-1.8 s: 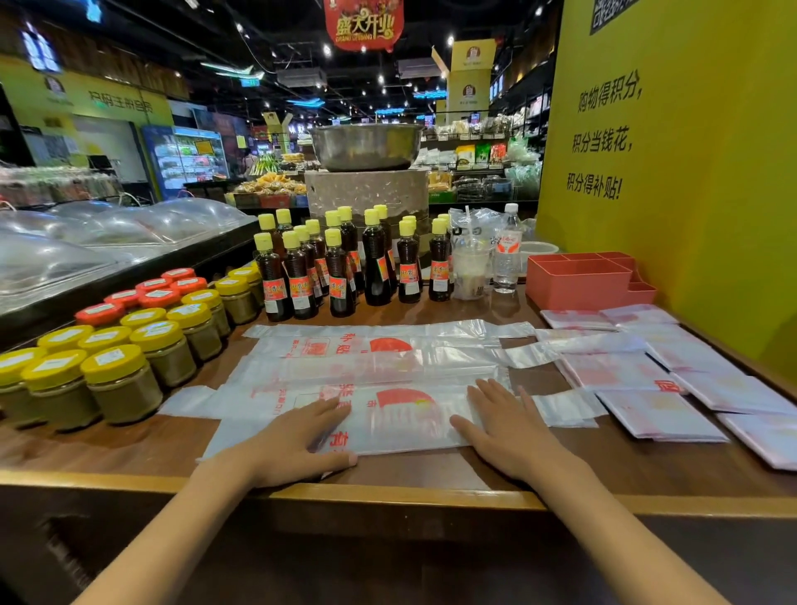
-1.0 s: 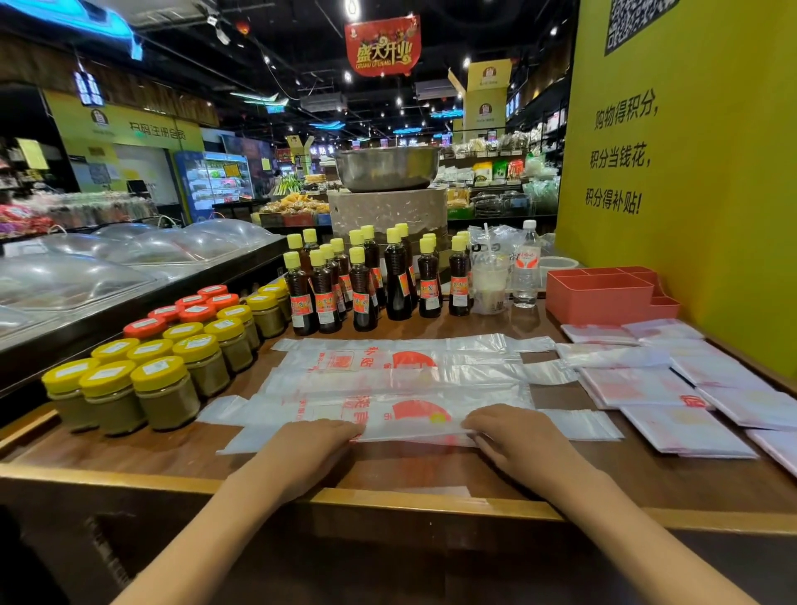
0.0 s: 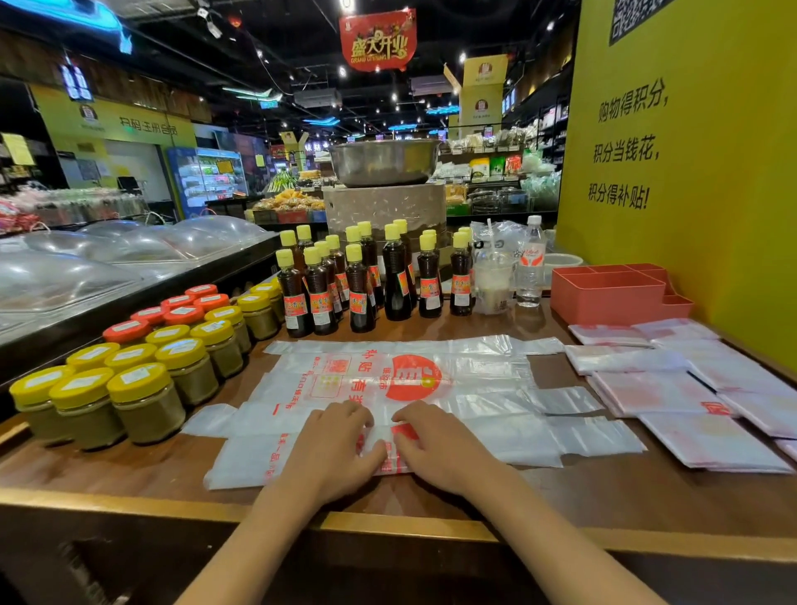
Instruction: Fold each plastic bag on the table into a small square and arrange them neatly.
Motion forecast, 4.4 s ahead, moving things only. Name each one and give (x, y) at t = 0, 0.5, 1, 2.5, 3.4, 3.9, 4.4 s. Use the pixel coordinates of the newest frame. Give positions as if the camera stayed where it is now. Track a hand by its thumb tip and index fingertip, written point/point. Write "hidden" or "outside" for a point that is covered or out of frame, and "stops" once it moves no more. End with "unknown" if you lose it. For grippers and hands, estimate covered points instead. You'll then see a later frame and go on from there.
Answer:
translucent plastic bag with red print: (396, 447) (392, 450) (410, 422) (420, 429) (396, 440) (397, 432) (392, 430)
left hand: (391, 434)/(377, 417) (393, 454)/(370, 426) (403, 424)/(392, 392) (339, 427)/(308, 396) (361, 460)/(350, 413) (351, 441)/(354, 413) (332, 433)/(344, 419)
right hand: (391, 432)/(390, 418) (392, 449)/(382, 423) (417, 421)/(417, 394) (477, 404)/(497, 381) (435, 453)/(429, 411) (429, 439)/(426, 417) (434, 421)/(438, 427)

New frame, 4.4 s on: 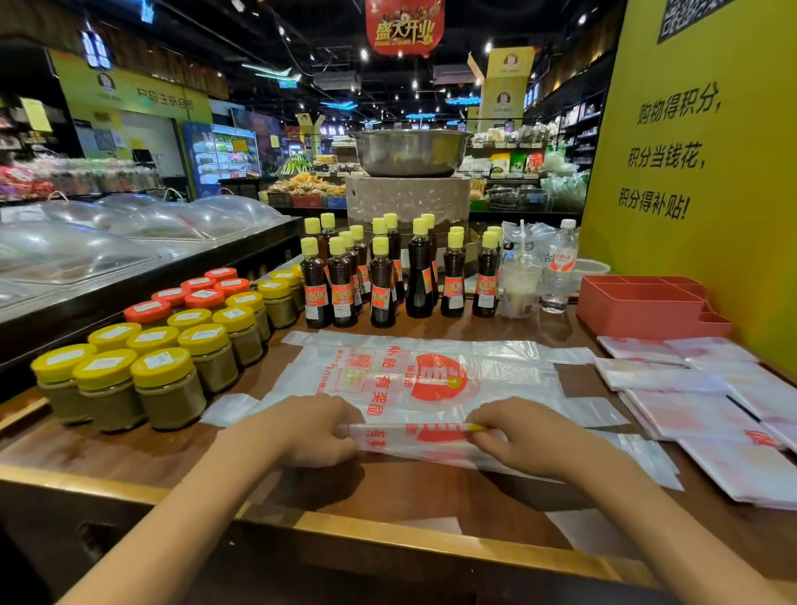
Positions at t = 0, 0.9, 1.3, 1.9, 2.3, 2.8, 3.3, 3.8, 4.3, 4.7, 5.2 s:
translucent plastic bag with red print: (421, 437) (406, 429) (412, 426) (419, 426) (427, 422) (428, 435) (474, 410) (482, 424) (489, 420) (479, 409) (491, 416)
left hand: (360, 436)/(371, 421) (381, 419)/(375, 389) (333, 425)/(313, 393) (369, 451)/(340, 398) (363, 421)/(316, 389) (375, 394)/(362, 376) (457, 361)/(461, 343) (456, 405)/(473, 390) (475, 422)/(490, 409) (461, 403)/(478, 395) (478, 417)/(493, 413)
right hand: (466, 432)/(469, 437) (415, 417)/(416, 390) (512, 406)/(522, 383) (471, 414)/(463, 400) (476, 416)/(468, 405) (466, 436)/(456, 427) (482, 403)/(483, 373) (502, 393)/(491, 384) (511, 410)/(488, 399) (496, 415)/(481, 389) (502, 426)/(489, 414)

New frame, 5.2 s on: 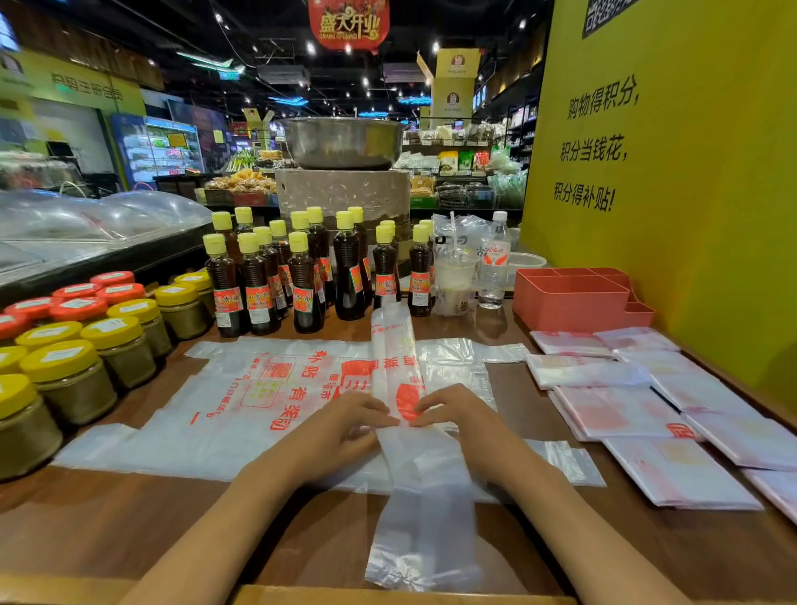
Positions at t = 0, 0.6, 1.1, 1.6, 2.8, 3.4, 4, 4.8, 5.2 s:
translucent plastic bag with red print: (408, 430) (413, 367) (400, 385) (402, 395) (418, 430) (417, 437) (407, 435) (416, 446) (420, 413)
left hand: (393, 433)/(411, 426) (392, 412)/(383, 428) (388, 414)/(366, 439) (394, 426)/(377, 428) (414, 455)/(401, 433) (421, 462)/(420, 403) (418, 469)/(406, 403) (423, 489)/(423, 410) (416, 427)/(423, 408)
right hand: (422, 440)/(407, 427) (412, 404)/(415, 393) (417, 416)/(413, 380) (420, 413)/(419, 397) (425, 406)/(418, 378) (437, 423)/(431, 374) (419, 440)/(416, 402) (429, 423)/(418, 397) (446, 428)/(415, 397)

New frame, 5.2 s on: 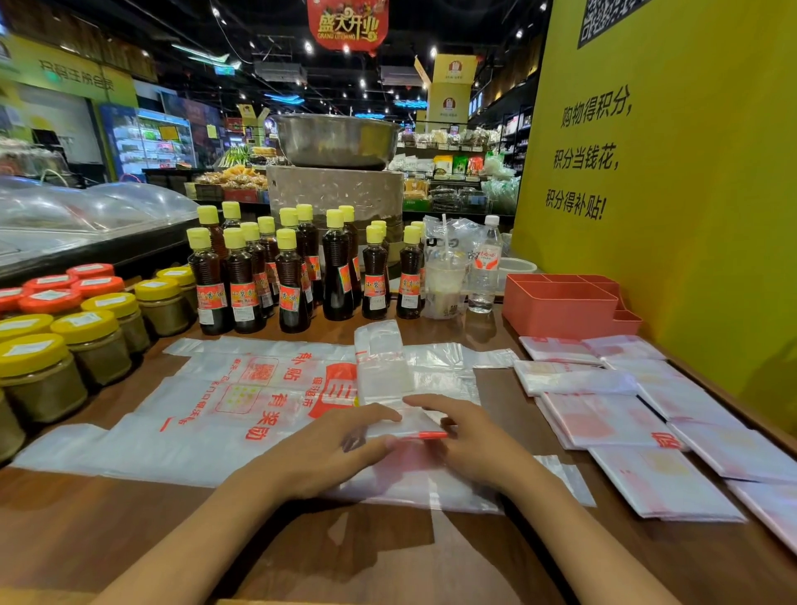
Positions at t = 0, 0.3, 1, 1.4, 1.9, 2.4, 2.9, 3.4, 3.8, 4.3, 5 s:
translucent plastic bag with red print: (405, 418) (410, 421) (383, 402) (414, 423) (405, 438) (403, 445) (411, 425) (402, 405) (394, 396) (378, 408) (394, 440)
left hand: (400, 433)/(408, 413) (401, 451)/(408, 417) (381, 421)/(373, 373) (398, 441)/(398, 410) (404, 459)/(406, 401) (415, 474)/(406, 406) (396, 417)/(400, 406) (391, 404)/(392, 411) (382, 401)/(383, 403) (373, 410)/(358, 384) (396, 443)/(397, 402)
right hand: (431, 433)/(400, 401) (414, 424)/(399, 425) (409, 417)/(409, 394) (417, 405)/(420, 378) (414, 424)/(413, 390) (415, 427)/(411, 395) (439, 426)/(401, 399) (413, 412)/(398, 408) (408, 396)/(412, 371) (400, 422)/(396, 401) (403, 429)/(401, 397)

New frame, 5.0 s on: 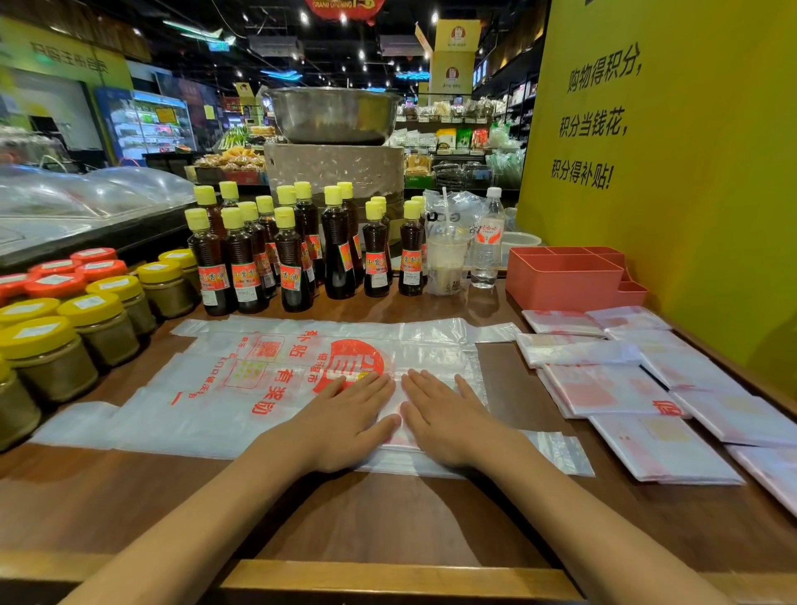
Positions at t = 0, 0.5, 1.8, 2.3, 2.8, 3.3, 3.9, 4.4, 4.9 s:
translucent plastic bag with red print: (396, 412) (401, 419) (407, 400) (496, 426) (721, 516) (708, 536) (736, 546) (746, 537) (755, 545)
left hand: (397, 415)/(398, 375) (392, 397)/(373, 398) (383, 383)/(387, 364) (402, 430)/(392, 362) (394, 433)/(394, 372) (394, 433)/(399, 375) (399, 436)/(417, 399) (400, 441)/(420, 405) (414, 455)/(431, 404)
right hand: (404, 401)/(403, 371) (410, 398)/(428, 366) (414, 386)/(413, 375) (499, 408)/(509, 383) (705, 489)/(727, 440) (658, 502)/(647, 454) (648, 546)/(624, 481) (666, 533)/(645, 481) (583, 482)/(569, 428)

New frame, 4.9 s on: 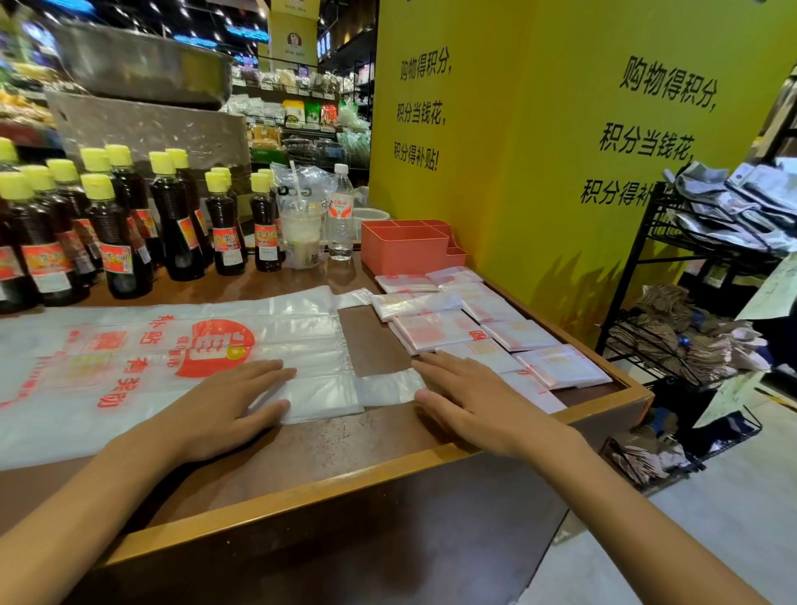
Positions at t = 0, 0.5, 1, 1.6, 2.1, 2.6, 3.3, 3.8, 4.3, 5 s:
translucent plastic bag with red print: (168, 362) (168, 362) (177, 376) (197, 401) (196, 406) (204, 413) (199, 408) (203, 408) (199, 411) (184, 424)
left hand: (284, 403)/(298, 363) (271, 402)/(270, 357) (224, 422)/(230, 371) (150, 431)/(161, 431) (190, 410)/(195, 368) (188, 425)/(181, 387) (159, 464)/(137, 399) (127, 440)/(138, 423) (85, 420)/(87, 375) (165, 458)/(151, 399)
right hand: (418, 391)/(410, 358) (271, 408)/(272, 369) (291, 382)/(285, 376) (303, 394)/(320, 403) (204, 408)/(190, 386) (285, 387)/(308, 355) (282, 407)/(273, 378) (286, 404)/(271, 391) (287, 358)/(272, 347) (191, 437)/(193, 391)

